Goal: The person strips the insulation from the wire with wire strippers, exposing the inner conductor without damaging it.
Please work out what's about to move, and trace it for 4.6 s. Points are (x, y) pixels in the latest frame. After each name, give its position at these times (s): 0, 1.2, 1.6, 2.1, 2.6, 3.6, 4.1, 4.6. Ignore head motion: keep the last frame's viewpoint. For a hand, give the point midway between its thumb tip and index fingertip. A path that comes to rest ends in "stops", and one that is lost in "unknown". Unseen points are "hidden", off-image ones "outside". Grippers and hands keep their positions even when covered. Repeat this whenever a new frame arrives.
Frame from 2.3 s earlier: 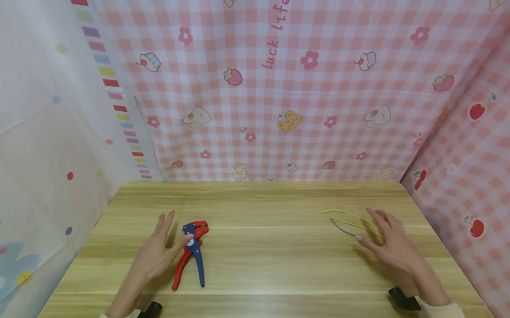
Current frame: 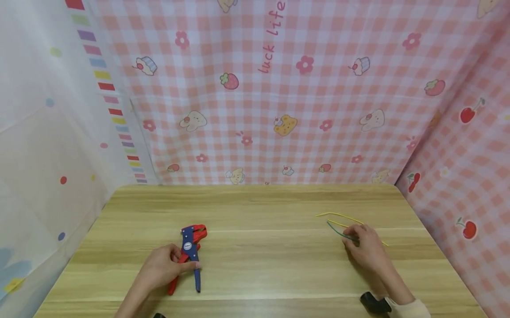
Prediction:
red and blue wire stripper: (187, 246) (189, 244) (191, 240) (196, 235) (205, 234) (219, 234) (225, 234) (232, 235)
green wire: (347, 237) (340, 239) (337, 240) (335, 239) (329, 233) (316, 229) (311, 226) (303, 224)
left hand: (193, 256) (199, 256) (195, 248) (203, 242) (213, 237) (233, 240) (240, 239) (246, 242)
right hand: (339, 234) (337, 236) (335, 237) (333, 235) (328, 233) (315, 228) (309, 227) (302, 224)

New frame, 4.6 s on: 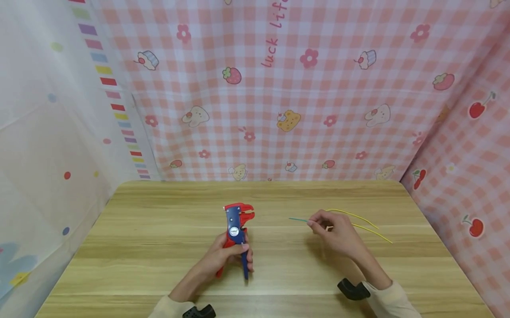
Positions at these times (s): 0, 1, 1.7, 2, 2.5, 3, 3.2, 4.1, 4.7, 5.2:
red and blue wire stripper: (234, 231) (247, 231) (253, 231) (254, 231) (255, 232) stops
green wire: (306, 221) (301, 215) (297, 212) (295, 212) (295, 213) (293, 214) (293, 215) (292, 217) stops
left hand: (248, 239) (260, 239) (266, 238) (268, 237) (268, 238) (269, 240) (270, 241) (272, 243) (271, 243) (270, 247)
right hand: (305, 221) (300, 215) (296, 213) (294, 214) (294, 215) (292, 216) (292, 216) stops

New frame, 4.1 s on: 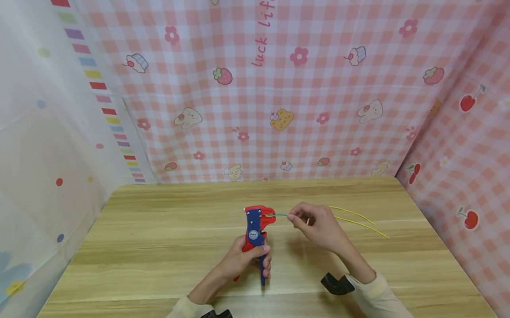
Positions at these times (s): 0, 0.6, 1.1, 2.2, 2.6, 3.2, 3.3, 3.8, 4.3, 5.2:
red and blue wire stripper: (253, 235) (252, 235) (251, 236) (246, 232) (247, 233) (242, 233) stops
green wire: (287, 216) (286, 216) (286, 218) (288, 215) (291, 213) (291, 213) (291, 213) (295, 214) (299, 215) (316, 221)
left hand: (268, 243) (267, 242) (266, 247) (262, 240) (265, 242) (259, 241) stops
right hand: (285, 216) (285, 217) (285, 218) (287, 217) (289, 214) (290, 214) (291, 214) (294, 215) (297, 216) (315, 221)

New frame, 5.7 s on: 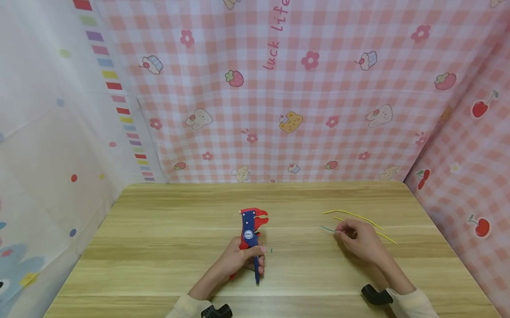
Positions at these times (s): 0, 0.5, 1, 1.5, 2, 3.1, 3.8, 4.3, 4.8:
yellow wire: (340, 220) (340, 220) (340, 220) (340, 220) (340, 220) (354, 224) (351, 220) (347, 219) (341, 220)
right hand: (332, 230) (335, 232) (336, 230) (340, 223) (347, 219) (351, 224) (349, 221) (344, 218) (339, 218)

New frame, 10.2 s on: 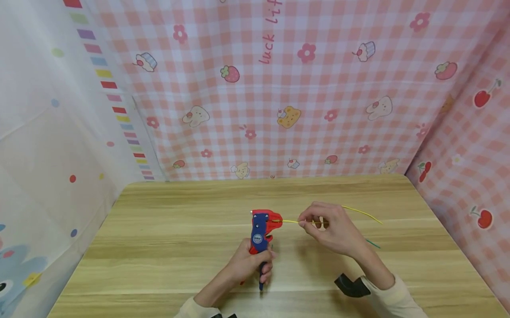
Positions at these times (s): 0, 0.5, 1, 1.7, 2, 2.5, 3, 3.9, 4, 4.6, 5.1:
red and blue wire stripper: (257, 238) (257, 238) (259, 239) (260, 239) (260, 240) (255, 236) (252, 232) (247, 225) (247, 225) (232, 219) (228, 219)
yellow wire: (300, 222) (300, 222) (302, 223) (303, 222) (303, 222) (302, 221) (304, 218) (310, 214) (311, 213) (320, 209) (328, 208)
left hand: (271, 251) (271, 251) (273, 251) (274, 251) (273, 253) (267, 250) (269, 242) (261, 227) (261, 226) (245, 220) (240, 222)
right hand: (296, 222) (296, 222) (298, 221) (299, 221) (299, 221) (297, 220) (300, 218) (306, 213) (307, 212) (316, 207) (323, 207)

